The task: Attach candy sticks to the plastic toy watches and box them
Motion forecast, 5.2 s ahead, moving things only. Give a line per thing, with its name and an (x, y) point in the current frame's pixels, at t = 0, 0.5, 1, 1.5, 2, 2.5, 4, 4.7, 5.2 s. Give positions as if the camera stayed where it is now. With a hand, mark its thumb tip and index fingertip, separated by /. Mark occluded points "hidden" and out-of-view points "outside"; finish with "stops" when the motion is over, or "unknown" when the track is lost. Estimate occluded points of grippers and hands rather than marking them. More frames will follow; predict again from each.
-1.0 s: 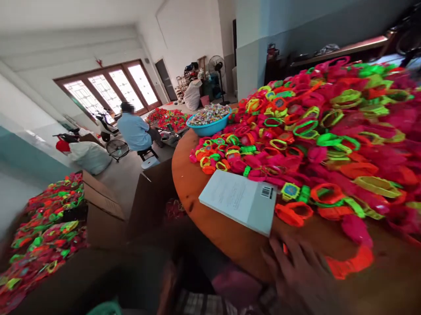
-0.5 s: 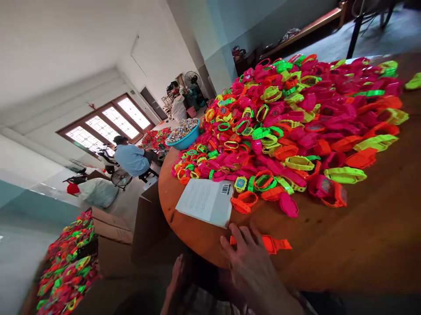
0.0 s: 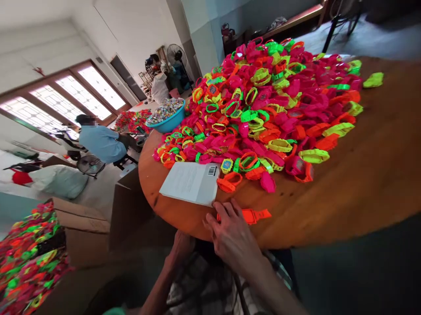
orange plastic toy watch: (248, 216) (248, 216) (248, 216) (248, 216) (248, 216) (248, 216) (246, 216) (247, 207) (241, 210)
right hand: (210, 226)/(207, 219) (215, 228)/(205, 218) (224, 268)/(222, 247) (278, 235)/(287, 238) (277, 248)/(280, 258) unknown

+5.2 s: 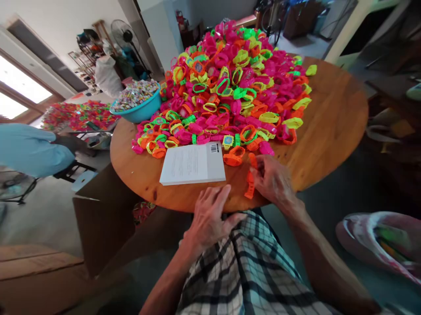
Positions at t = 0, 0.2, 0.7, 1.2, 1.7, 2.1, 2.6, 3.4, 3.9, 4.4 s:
orange plastic toy watch: (252, 176) (252, 182) (236, 185) (214, 193) (207, 189) (206, 188) (207, 189) (202, 186) (203, 189) (206, 188)
left hand: (240, 212)/(230, 186) (245, 199)/(241, 188) (225, 194)/(226, 189) (197, 180)/(201, 181) (188, 177)/(194, 179) (195, 179)/(197, 178) (199, 183)/(200, 178) (201, 187)/(205, 185) (199, 185)/(205, 185) (205, 185)/(208, 186)
right hand: (253, 168)/(254, 164) (254, 170)/(259, 166) (240, 174)/(244, 171) (226, 175)/(220, 179) (213, 178)/(210, 175) (212, 176)/(206, 178) (213, 176)/(207, 178) (206, 187)/(199, 180) (209, 190)/(201, 181) (214, 189)/(205, 179)

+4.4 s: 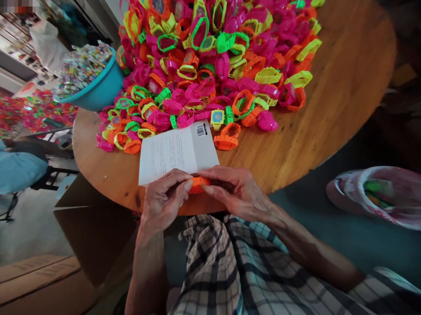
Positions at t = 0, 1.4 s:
left hand: (193, 184)/(198, 184) (180, 181)/(181, 184)
right hand: (205, 190)/(192, 179) (193, 187)/(193, 174)

